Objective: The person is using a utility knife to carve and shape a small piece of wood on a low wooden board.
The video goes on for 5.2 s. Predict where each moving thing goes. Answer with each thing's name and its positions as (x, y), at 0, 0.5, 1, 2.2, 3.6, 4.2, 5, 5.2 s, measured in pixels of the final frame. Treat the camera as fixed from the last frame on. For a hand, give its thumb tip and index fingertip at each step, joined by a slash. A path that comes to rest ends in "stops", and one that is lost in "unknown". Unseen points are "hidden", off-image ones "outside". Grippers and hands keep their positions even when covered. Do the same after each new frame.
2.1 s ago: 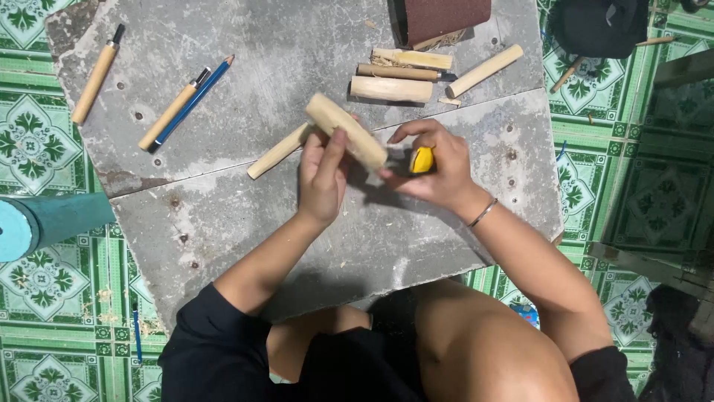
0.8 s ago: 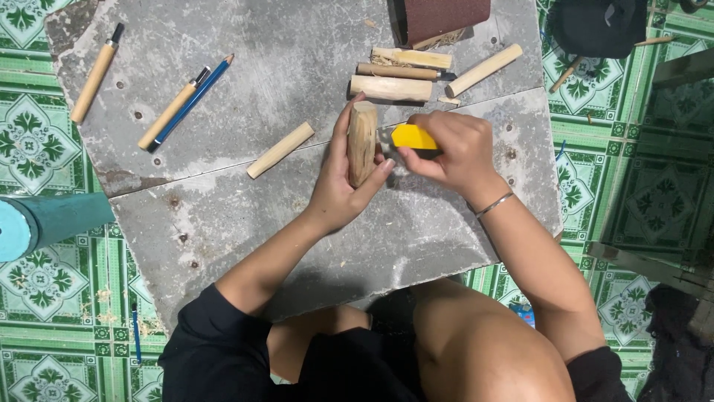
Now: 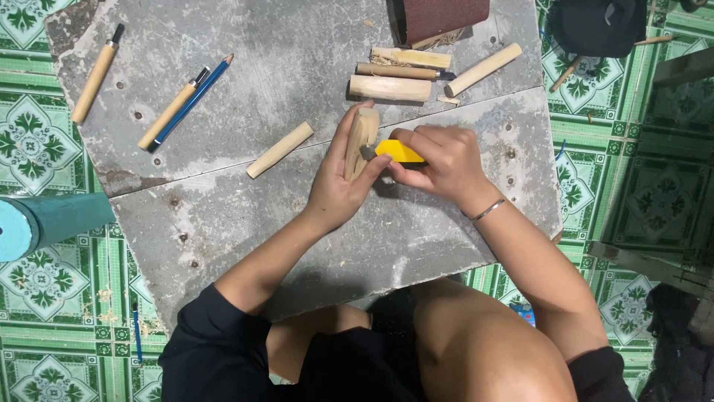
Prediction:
left hand: (387, 157)/(364, 101) (391, 163)/(361, 96) (390, 161)/(365, 104) (384, 168)/(361, 111) (377, 159)/(350, 106) (377, 159)/(351, 107) (377, 153)/(352, 107) (377, 157)/(344, 96)
right hand: (390, 161)/(394, 136) (388, 172)/(397, 148) (387, 166)/(396, 141) (393, 174)/(397, 151) (383, 168)/(393, 148) (387, 166)/(392, 145) (385, 162)/(389, 140) (389, 163)/(397, 143)

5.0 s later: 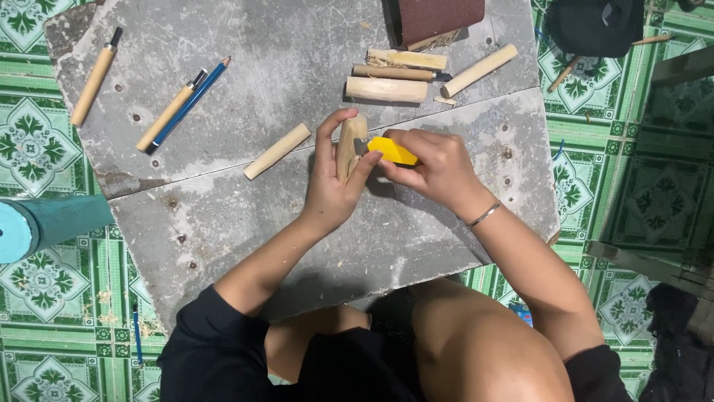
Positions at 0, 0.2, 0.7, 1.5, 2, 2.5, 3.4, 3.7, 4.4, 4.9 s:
partly carved thick wooden stick: (350, 148) (353, 147) (355, 152) (350, 157) (353, 156) (354, 157) stops
yellow utility knife: (394, 151) (399, 151) (399, 151) (393, 156) (395, 160) (396, 157) (398, 168) (397, 164) (397, 171) (398, 161)
left hand: (374, 152)/(349, 107) (374, 156)/(341, 95) (379, 157)/(363, 112) (374, 158)/(360, 123) (379, 165)/(360, 119) (379, 163)/(365, 122) (383, 166)/(359, 105) (382, 165)/(360, 108) (384, 176)/(354, 113) (384, 169)/(365, 117)
right hand: (382, 162)/(387, 139) (387, 162)/(394, 142) (386, 161)/(392, 139) (381, 167)/(387, 144) (383, 172)/(390, 149) (383, 167)/(390, 145) (388, 179)/(392, 155) (386, 174)/(391, 152) (387, 180)/(392, 159) (386, 172)/(390, 148)

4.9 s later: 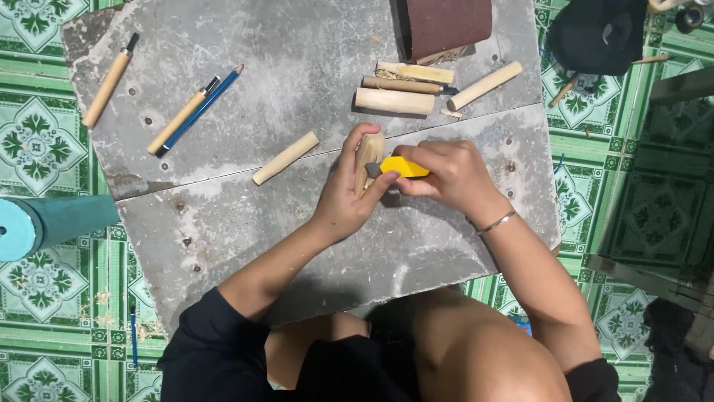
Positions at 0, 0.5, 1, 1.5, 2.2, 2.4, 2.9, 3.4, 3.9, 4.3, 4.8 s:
left hand: (392, 174)/(375, 124) (390, 179)/(363, 112) (390, 171)/(364, 107) (396, 171)/(372, 100) (398, 171)/(368, 96) (392, 168)/(365, 99) (395, 168)/(365, 102) (394, 173)/(373, 105) (393, 165)/(373, 113) (392, 167)/(377, 120) (392, 173)/(375, 125)

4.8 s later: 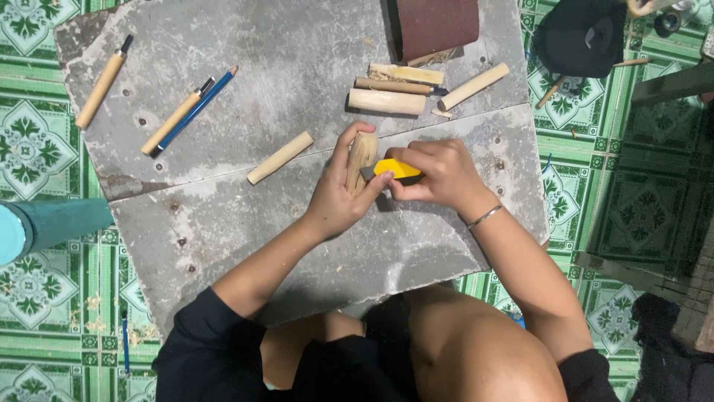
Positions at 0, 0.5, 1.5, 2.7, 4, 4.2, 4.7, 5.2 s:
partly carved thick wooden stick: (361, 162) (360, 157) (358, 165) (358, 156) (364, 146) stops
yellow utility knife: (397, 170) (397, 164) (397, 167) (393, 165) (393, 154) (392, 148) (389, 151) (389, 155)
left hand: (385, 175)/(368, 128) (384, 172)/(363, 122) (386, 181)/(364, 127) (380, 175)/(364, 121) (392, 163)/(368, 106) (386, 155)/(362, 105) stops
right hand: (388, 181)/(392, 157) (388, 175)/(391, 151) (392, 181)/(389, 158) (387, 178)/(383, 156) (387, 164)/(386, 142) (385, 160)/(389, 136) (381, 161)/(386, 138) (380, 166)/(384, 143)

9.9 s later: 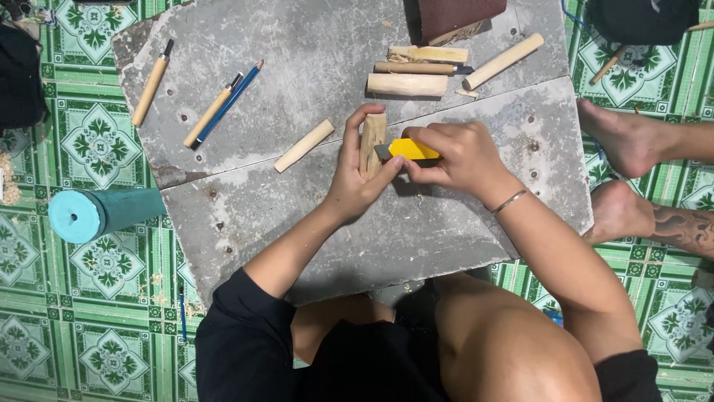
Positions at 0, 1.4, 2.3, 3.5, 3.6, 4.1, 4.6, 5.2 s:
partly carved thick wooden stick: (371, 145) (372, 148) (374, 151) (371, 151) (374, 145) (380, 145) (374, 140) (395, 162)
yellow utility knife: (413, 150) (413, 150) (412, 150) (416, 147) (413, 156) (415, 149) (413, 161) (449, 115)
left hand: (397, 160)/(380, 107) (398, 151)/(379, 108) (398, 156)/(383, 118) (401, 163)/(379, 115) (402, 167)/(370, 108) (400, 157)/(381, 106) (401, 153)/(366, 83) (425, 181)/(395, 115)
right hand: (403, 160)/(409, 136) (403, 161)/(409, 138) (403, 161)/(407, 138) (407, 156)/(412, 133) (403, 168)/(410, 145) (406, 161)/(411, 139) (404, 173)/(412, 151) (438, 126)/(445, 102)

